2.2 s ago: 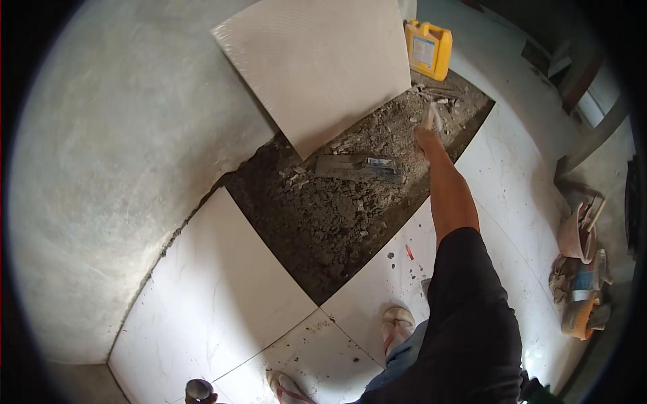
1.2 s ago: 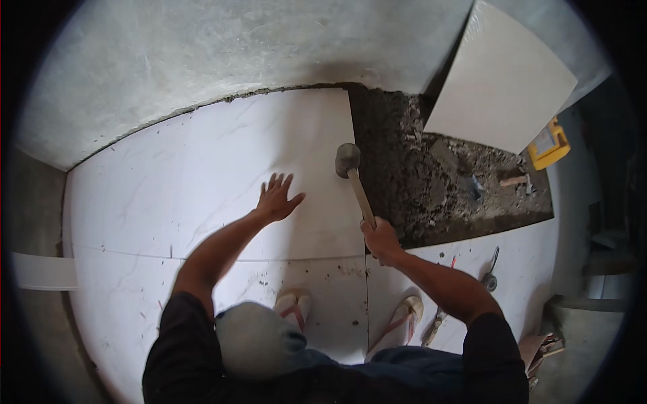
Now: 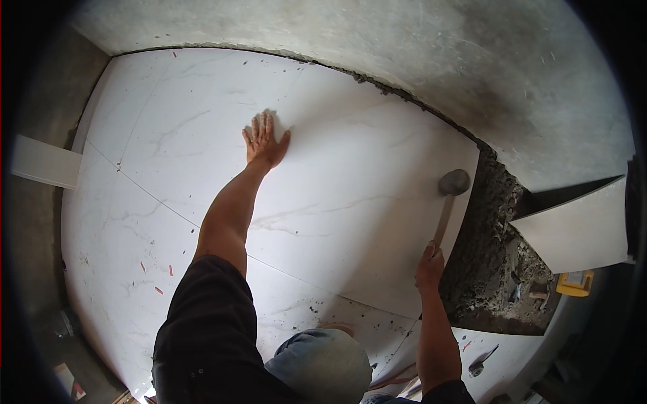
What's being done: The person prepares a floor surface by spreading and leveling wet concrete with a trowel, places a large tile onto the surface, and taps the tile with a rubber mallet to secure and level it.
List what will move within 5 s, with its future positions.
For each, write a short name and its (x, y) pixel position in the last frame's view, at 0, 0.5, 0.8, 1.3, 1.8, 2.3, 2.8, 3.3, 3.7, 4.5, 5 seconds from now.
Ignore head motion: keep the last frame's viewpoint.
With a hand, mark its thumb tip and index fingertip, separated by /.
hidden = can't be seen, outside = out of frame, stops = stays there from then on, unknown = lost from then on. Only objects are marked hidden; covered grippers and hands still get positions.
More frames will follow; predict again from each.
rubber mallet with wooden handle: (447, 209) (362, 168) (364, 177) (388, 176) (383, 172) (367, 179) (364, 183) (381, 183) (373, 177) (381, 183) (380, 163)
right hand: (434, 240)/(428, 249) (372, 208)/(378, 217) (360, 230)/(367, 240) (371, 226)/(373, 235) (372, 217)/(372, 223) (373, 219)/(376, 224) (368, 227)/(371, 234) (377, 235)/(378, 234) (380, 217)/(380, 229) (375, 235)/(379, 245) (389, 206)/(391, 230)

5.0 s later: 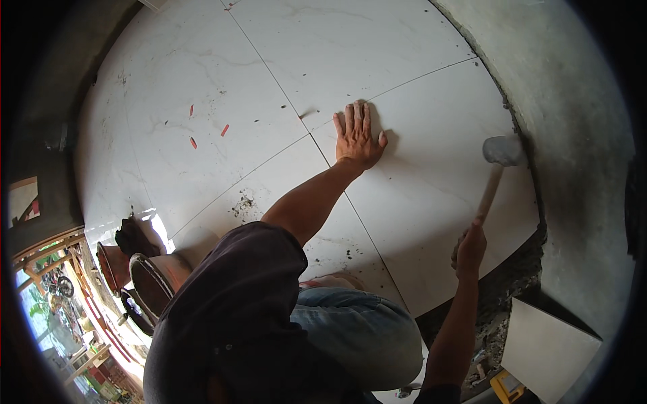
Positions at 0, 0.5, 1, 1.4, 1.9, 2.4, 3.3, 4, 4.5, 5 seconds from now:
rubber mallet with wooden handle: (493, 180) (487, 180) (486, 193) (476, 182) (456, 154) (448, 172) (455, 178) (502, 120) (490, 178) (484, 236)
left hand: (382, 134)/(365, 104) (376, 126)/(361, 110) (360, 107)/(352, 105) (364, 111)/(356, 104) (413, 128)/(406, 99) (382, 132)/(373, 106) (370, 142)/(357, 113) (450, 93)/(448, 70) (412, 107)/(412, 81) (388, 170)/(385, 137)
right hand: (477, 216)/(461, 234) (466, 220)/(450, 240) (459, 224)/(441, 238) (450, 217)/(439, 225) (432, 194)/(429, 206) (431, 208)/(429, 218) (434, 212)/(431, 221) (477, 156)/(473, 167) (447, 212)/(440, 222) (438, 258)/(430, 265)

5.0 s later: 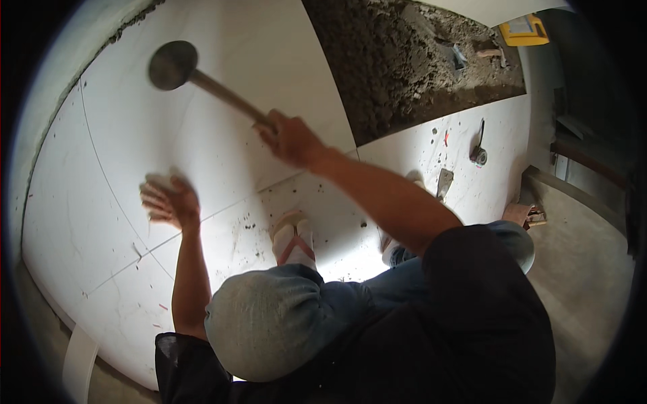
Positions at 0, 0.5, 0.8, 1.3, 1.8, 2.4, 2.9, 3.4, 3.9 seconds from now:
rubber mallet with wooden handle: (207, 85) (266, 107) (251, 86) (308, 116) (337, 125) (354, 105) (433, 125) (432, 143) (432, 143)
right hand: (259, 127)/(276, 130) (303, 134)/(318, 134) (292, 143)/(301, 139) (328, 166)/(342, 174) (332, 171)/(345, 178) (364, 142)/(370, 146) (419, 152)/(430, 159) (342, 127)/(352, 131) (356, 103)/(360, 120)

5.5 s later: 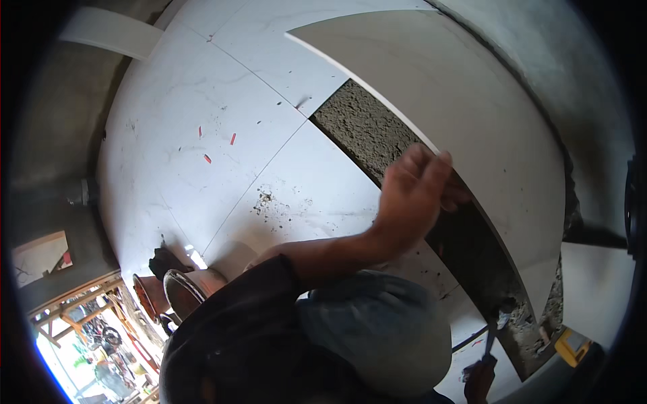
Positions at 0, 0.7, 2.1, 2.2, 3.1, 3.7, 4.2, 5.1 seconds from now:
large white marble-patterned tile: (470, 116) (478, 99) (472, 151) (474, 152) (464, 159) (464, 159) (459, 156) (453, 152)
small flat-bladed metal trowel: (490, 341) (348, 127) hidden hidden (408, 190) (430, 303) (407, 191) (424, 255)
left hand: (444, 147)/(448, 161) (474, 170)/(482, 162) (449, 139)/(454, 157) (447, 139)/(453, 157) (443, 140)/(454, 154) (439, 134)/(443, 144) (439, 134)/(445, 149) (447, 133)/(455, 145)
right hand: (479, 356)/(478, 355) (361, 132)/(362, 122) (443, 209)/(446, 197) (445, 211)/(448, 199) (414, 212)/(426, 206) (435, 310)/(445, 308) (411, 223)/(422, 212) (417, 275)/(426, 271)

